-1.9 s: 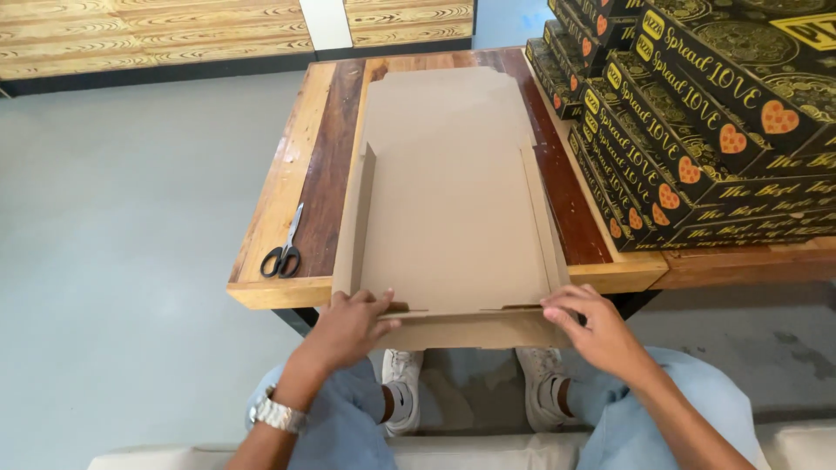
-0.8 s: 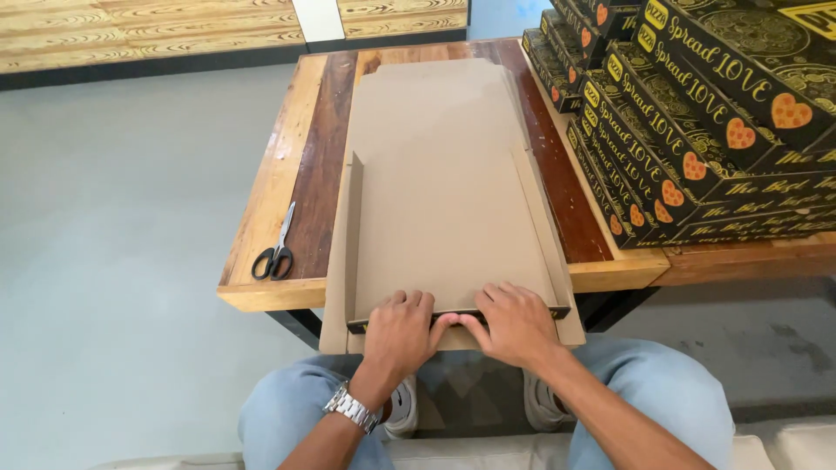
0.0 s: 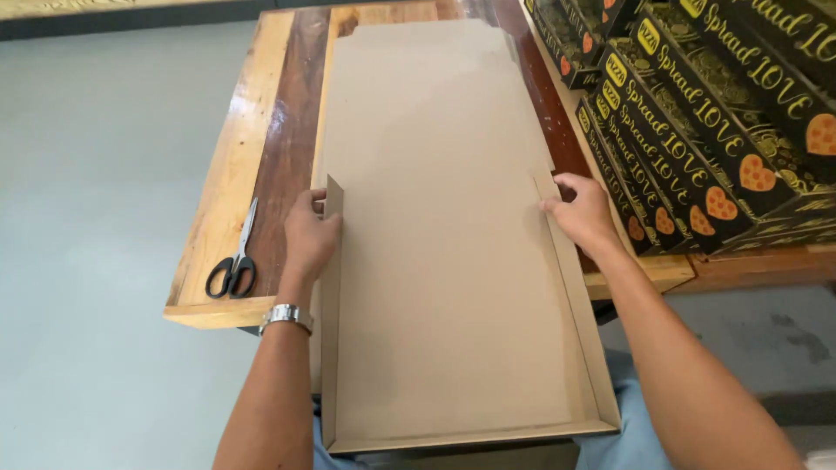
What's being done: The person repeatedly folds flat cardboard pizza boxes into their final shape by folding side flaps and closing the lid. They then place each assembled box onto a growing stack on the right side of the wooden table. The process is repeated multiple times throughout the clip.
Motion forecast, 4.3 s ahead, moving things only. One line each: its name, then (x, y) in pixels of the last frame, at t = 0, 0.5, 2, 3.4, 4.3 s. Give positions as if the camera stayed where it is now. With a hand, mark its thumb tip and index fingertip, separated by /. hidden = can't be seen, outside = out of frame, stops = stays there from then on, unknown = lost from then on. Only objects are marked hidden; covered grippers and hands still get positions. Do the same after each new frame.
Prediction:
black and yellow cardboard pizza box: (447, 235) (449, 240) (440, 197) (459, 316) (462, 305)
left hand: (338, 218)/(324, 194) (341, 203)/(341, 206) (285, 146)/(264, 174) (303, 294)/(324, 226) (368, 416)/(348, 345)
right hand: (543, 202)/(554, 178) (552, 182)/(550, 176) (557, 132)/(575, 125) (572, 251)/(560, 221) (575, 408)/(592, 320)

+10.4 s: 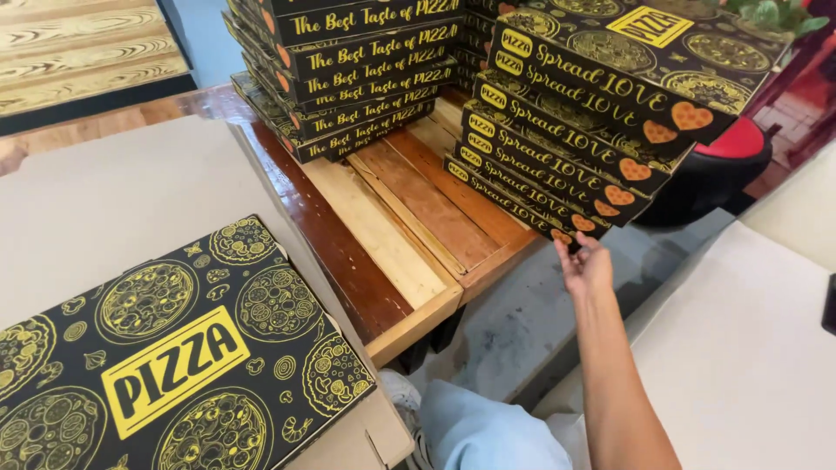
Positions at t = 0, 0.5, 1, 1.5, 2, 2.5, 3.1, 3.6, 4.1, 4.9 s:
black and yellow cardboard pizza box: (170, 366) (170, 366) (205, 427) (657, 139) (684, 14) hidden hidden hidden hidden hidden
black and yellow cardboard pizza box: (124, 209) (124, 209) (124, 209) (124, 209) (173, 327) (189, 328) (194, 330) (192, 343) (171, 365) (179, 351)
stack of assembled pizza boxes: (601, 124) (613, 106) (500, 151) stops
left hand: (118, 406)/(85, 393) (180, 387)/(142, 372) outside outside/(364, 428) outside outside outside outside outside outside
right hand: (578, 233)/(581, 244) (575, 207)/(599, 224) (353, 383)/(368, 340) (755, 276)/(770, 253) (784, 42)/(784, 46) (383, 340)/(380, 315) (353, 339)/(364, 322) (329, 377)/(320, 351) (377, 411)/(360, 417) (351, 434)/(351, 435)

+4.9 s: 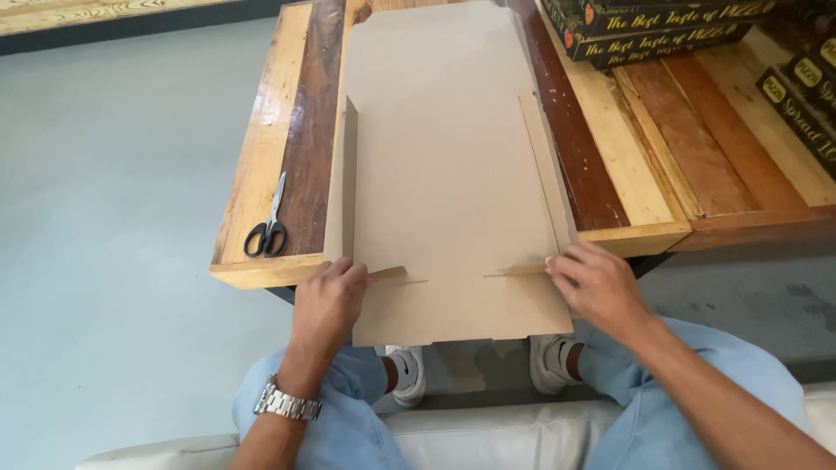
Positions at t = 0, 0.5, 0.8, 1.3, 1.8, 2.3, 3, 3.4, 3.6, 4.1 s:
black and yellow cardboard pizza box: (444, 170) (441, 171) (450, 172) (446, 156) (440, 153) (445, 180) (449, 188) (454, 197) (454, 193) (450, 168)
left hand: (369, 283)/(361, 284) (385, 364)/(366, 281) (382, 357)/(367, 284) (376, 254)/(364, 269) (456, 281)/(420, 265) (463, 345)/(438, 329) (353, 179)/(351, 148) (354, 159)/(353, 167) (352, 156)/(350, 156) (349, 154)/(341, 135)
right hand: (550, 275)/(550, 276) (550, 343)/(548, 262) (545, 339)/(548, 263) (537, 237)/(556, 251) (468, 277)/(495, 268) (512, 313)/(510, 300) (543, 152)/(532, 139) (539, 135)/(542, 128) (543, 133)/(544, 124) (544, 121)/(548, 98)

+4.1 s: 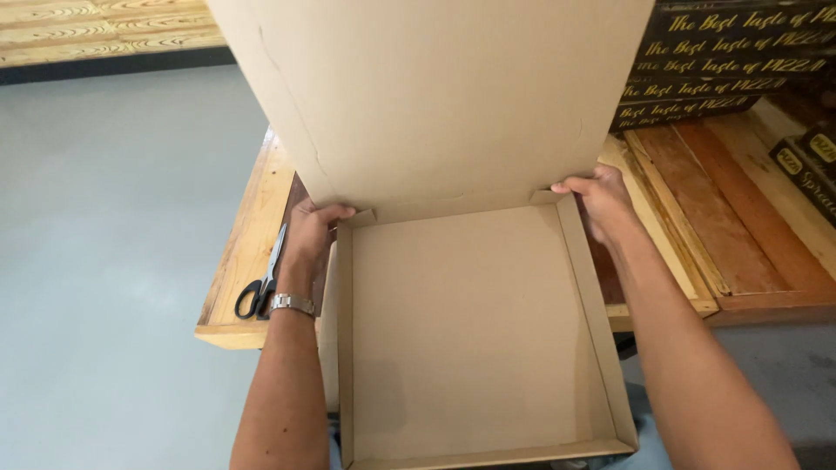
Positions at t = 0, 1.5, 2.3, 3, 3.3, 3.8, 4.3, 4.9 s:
black and yellow cardboard pizza box: (460, 228) (461, 224) (482, 344) (480, 309) (473, 291) (491, 313) outside outside
black and yellow cardboard pizza box: hidden hidden (454, 166) (454, 166) (454, 166) (454, 166) (454, 166) (445, 214)
left hand: (356, 212)/(348, 191) (364, 218)/(340, 212) (334, 342)/(360, 314) (389, 419)/(367, 348) (393, 393)/(376, 339) (411, 389)/(418, 388) outside/(564, 433) (357, 278)/(317, 262)
right hand: (558, 186)/(562, 162) (540, 196)/(559, 178) (602, 295)/(587, 268) (593, 403)/(614, 325) (589, 376)/(595, 335) (633, 347)/(663, 321) outside outside

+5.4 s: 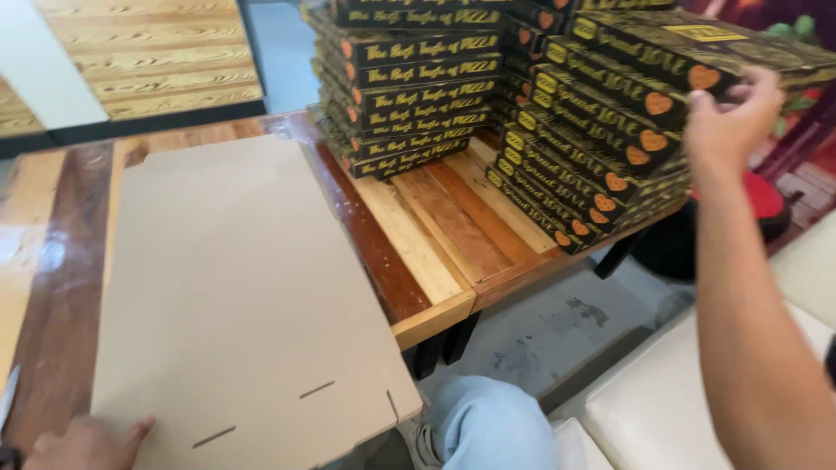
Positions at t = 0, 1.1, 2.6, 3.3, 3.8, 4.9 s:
black and yellow cardboard pizza box: (235, 300) (225, 315) (208, 341) (200, 340) (206, 339) (185, 324)
left hand: (154, 416)/(91, 441) (127, 415)/(95, 442) (166, 465)/(149, 467) outside outside (283, 432)/(239, 429)
right hand: (689, 96)/(726, 77) (372, 310)/(381, 296) (364, 360)/(361, 349) (392, 438)/(362, 360) (372, 400)/(364, 371) (297, 417)/(316, 393)

